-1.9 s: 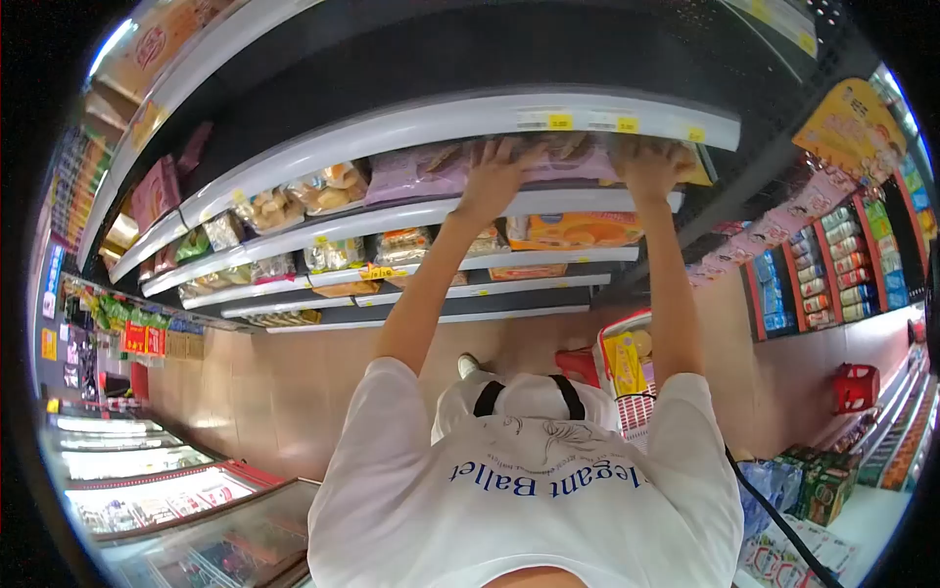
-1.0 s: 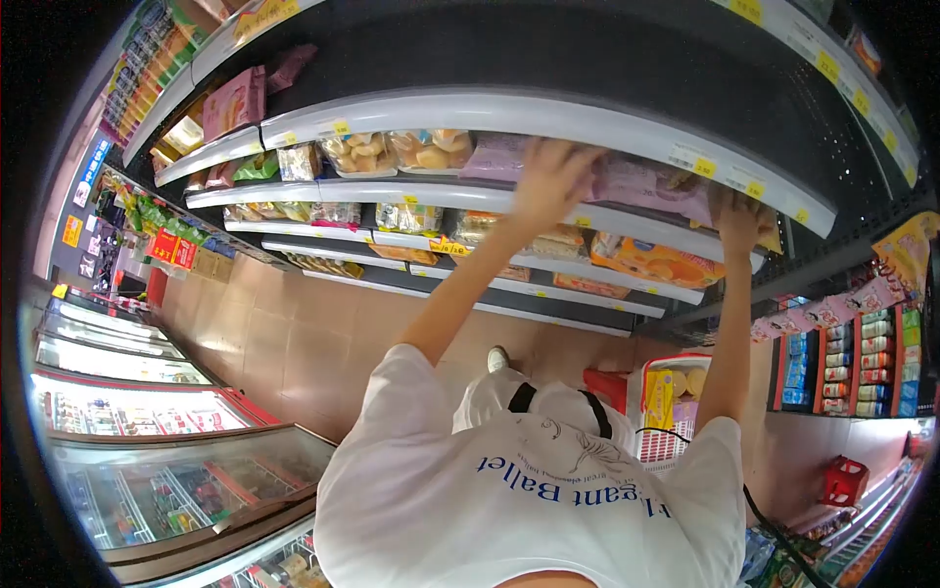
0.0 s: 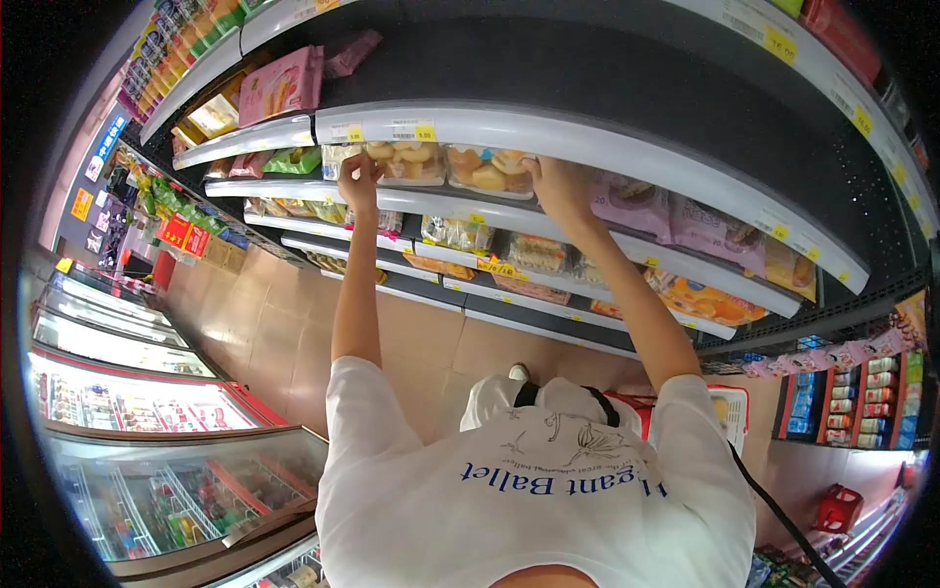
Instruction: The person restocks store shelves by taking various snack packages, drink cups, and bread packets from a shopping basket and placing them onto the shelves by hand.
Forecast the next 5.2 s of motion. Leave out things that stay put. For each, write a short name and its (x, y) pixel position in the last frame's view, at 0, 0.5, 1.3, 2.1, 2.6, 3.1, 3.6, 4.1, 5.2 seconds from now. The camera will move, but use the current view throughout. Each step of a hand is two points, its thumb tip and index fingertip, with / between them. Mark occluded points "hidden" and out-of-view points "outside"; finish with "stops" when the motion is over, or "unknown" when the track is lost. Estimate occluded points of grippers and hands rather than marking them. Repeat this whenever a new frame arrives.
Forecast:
stack of flat yellow snack boxes: (684, 426) (684, 426) (684, 426) (685, 425) (695, 422) (764, 419) (749, 414) (718, 409) (504, 154)
left hand: (365, 158)/(367, 157) (372, 157)/(372, 153) (684, 260)/(710, 230) (512, 389)/(513, 386) (559, 397)/(560, 395) (659, 373)/(660, 366) (718, 417)/(723, 380) (688, 400)/(684, 379) (434, 162)/(426, 125)
right hand: (524, 162)/(535, 151) (526, 167)/(536, 159) (772, 284)/(789, 270) (689, 438)/(674, 437) (696, 432)/(693, 428) (765, 440)/(764, 435) (767, 420)/(762, 407) (741, 421)/(738, 407) (545, 206)/(584, 167)

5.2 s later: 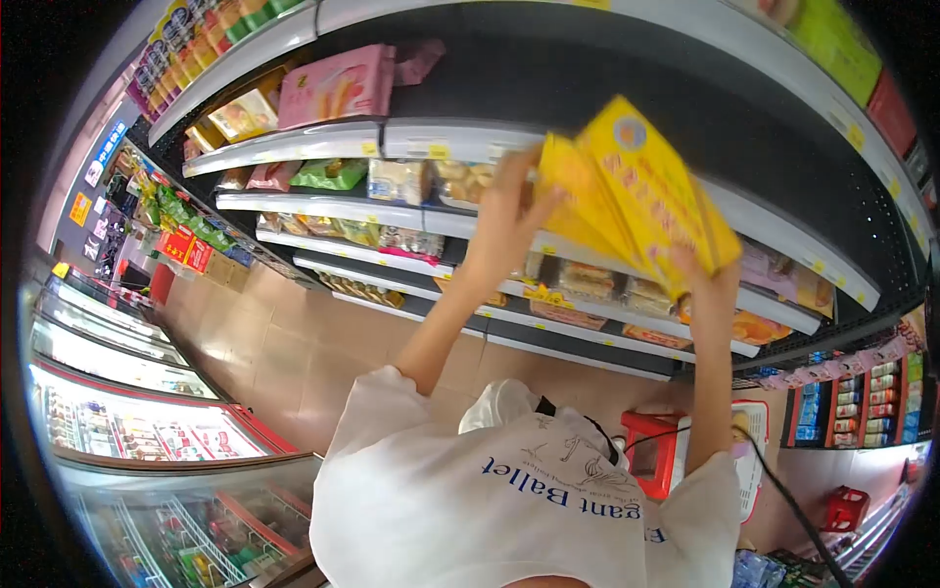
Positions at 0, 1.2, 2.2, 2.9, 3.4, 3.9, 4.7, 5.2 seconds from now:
stack of flat yellow snack boxes: (639, 198) (467, 87) (473, 81) stops
left hand: (557, 195)/(544, 154) (448, 97)/(421, 66) (456, 92)/(426, 67) (450, 84)/(420, 66) (444, 88)/(416, 72) (536, 206)/(541, 176) (569, 393)/(567, 392) (585, 437)/(583, 435)
right hand: (674, 252)/(696, 215) (505, 87)/(522, 56) (508, 95)/(522, 45) (536, 59)/(537, 58) (538, 59)/(541, 55) (631, 164)/(653, 132) (725, 463)/(728, 477) (705, 439)/(706, 464)

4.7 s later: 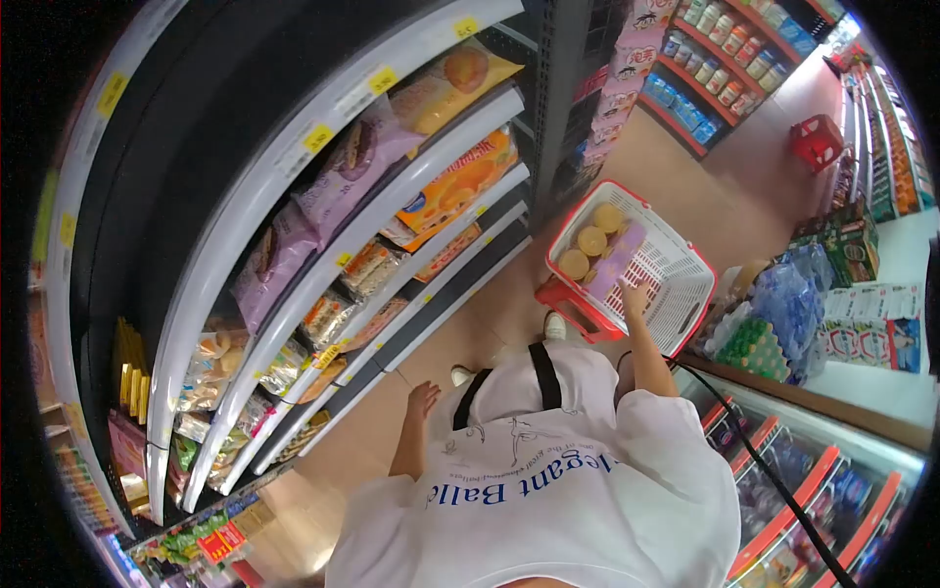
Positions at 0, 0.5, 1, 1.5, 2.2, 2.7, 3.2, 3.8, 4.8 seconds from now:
purple milk tea three-pack: (614, 260) (614, 259) (620, 259) (639, 250) (502, 199) (320, 235) (137, 279) (125, 308) (129, 294)
left hand: (427, 379)/(430, 376) (459, 406)/(461, 401) (456, 353)/(456, 349) (572, 299)/(577, 255) (452, 275)/(392, 240) (239, 343)/(244, 322) (109, 355)/(119, 342) (110, 367)/(107, 362) (479, 313)/(476, 302)
right hand: (617, 280)/(639, 282) (588, 268)/(620, 278) (609, 270)/(614, 266) (639, 259)/(628, 255) (573, 217)/(614, 185) (447, 109)/(466, 100) (120, 204)/(148, 175) (125, 256)/(140, 225) (608, 361)/(601, 354)

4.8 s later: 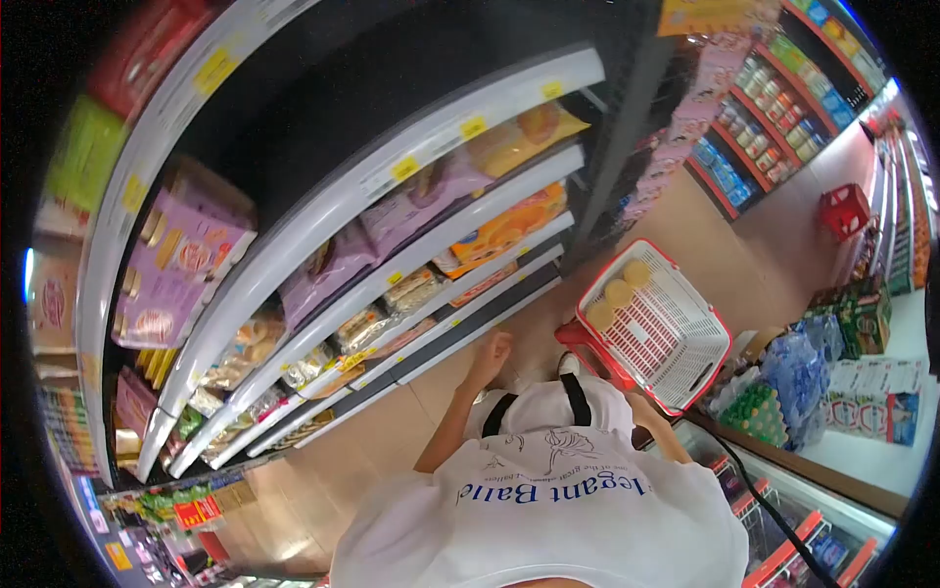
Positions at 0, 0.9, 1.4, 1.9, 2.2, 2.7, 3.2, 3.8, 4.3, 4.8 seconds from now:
pink milk tea cup: (601, 313) (601, 313) (601, 313) (601, 313) (601, 313) (601, 313) (601, 313) (596, 315) (613, 307) (538, 300)
left hand: (509, 348)/(508, 337) (561, 359)/(563, 351) (552, 367)/(554, 359) (547, 365)/(549, 357) (544, 369)/(547, 361) (578, 316)/(581, 310) (611, 321)/(618, 309) (609, 328)/(610, 297) (624, 317)/(622, 283) (557, 311)/(519, 282)
right hand: (620, 408)/(614, 401) (606, 403)/(603, 387) (591, 412)/(592, 405) (610, 417)/(611, 402) (612, 422)/(613, 411) (628, 415)/(637, 395) (665, 412)/(674, 390) (673, 432)/(682, 412) (668, 414)/(673, 394) (651, 364)/(646, 352)

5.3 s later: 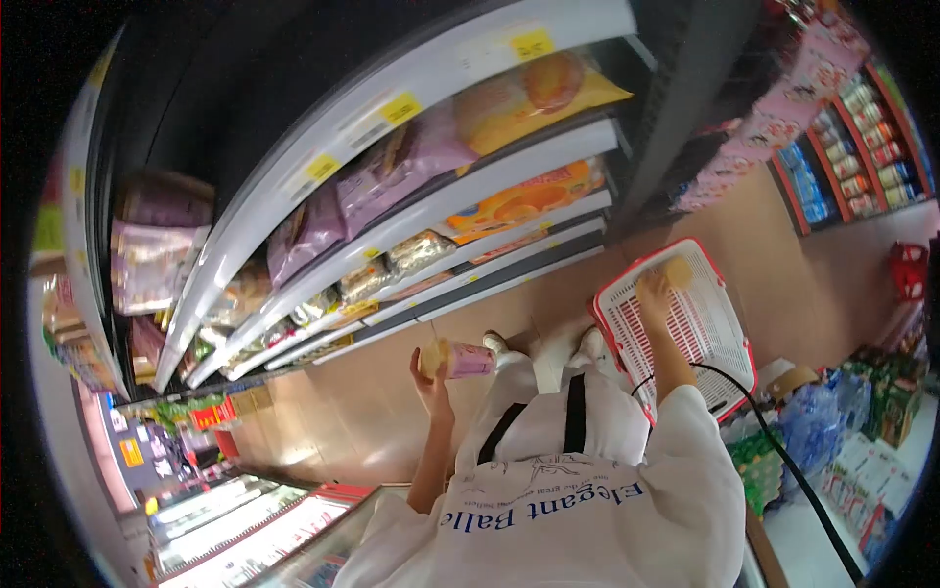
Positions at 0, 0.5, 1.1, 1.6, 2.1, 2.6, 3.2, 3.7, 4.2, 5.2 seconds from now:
pink milk tea cup: (455, 360) (448, 333) (398, 338) (347, 346) (353, 360) (327, 334) (171, 175) (190, 155) stops
yellow milk tea cup: (652, 284) (658, 287) (467, 301) (340, 202) (233, 62) (234, 69) stops
left hand: (449, 365)/(416, 350) (395, 318)/(431, 292) (333, 316)/(377, 292) (287, 326)/(328, 296) (296, 341)/(335, 321) (262, 329)/(304, 297) (134, 198)/(137, 166) (170, 224)/(149, 205) (452, 431)/(449, 428) (464, 325)/(470, 315)
right hand: (646, 293)/(645, 273) (659, 309)/(684, 275) (454, 267)/(431, 265) (293, 276)/(308, 179) (198, 119)/(207, 35) (222, 113)/(225, 24) (618, 237)/(628, 226) (691, 296)/(707, 294) (664, 283)/(689, 261) (679, 303)/(707, 271)

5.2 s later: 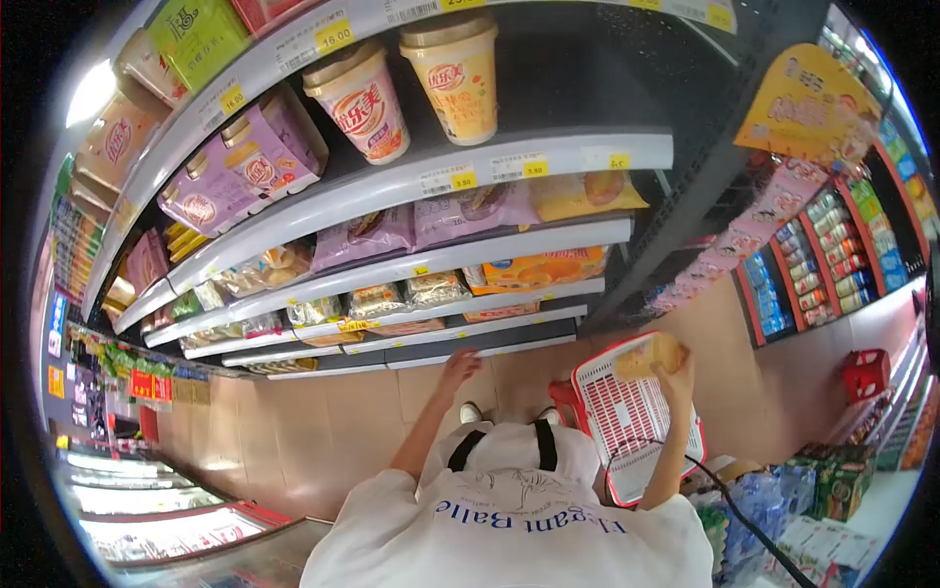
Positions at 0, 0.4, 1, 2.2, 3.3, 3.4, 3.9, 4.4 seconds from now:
yellow milk tea cup: (649, 357) (547, 304) (569, 243) (588, 74) stops
left hand: (471, 358)/(476, 352) (529, 354)/(506, 308) (405, 402)/(380, 317) (163, 551)/(128, 525) (418, 384)/(425, 382) (421, 379)/(430, 377) (403, 414)/(410, 413) (402, 408)/(409, 405)
right hand: (653, 364)/(676, 343) (589, 303)/(600, 271) (524, 247)/(561, 206) (604, 148)/(627, 112) (543, 428)/(548, 425) (534, 418)/(540, 418) (592, 267)/(589, 262) (613, 28)/(642, 21)

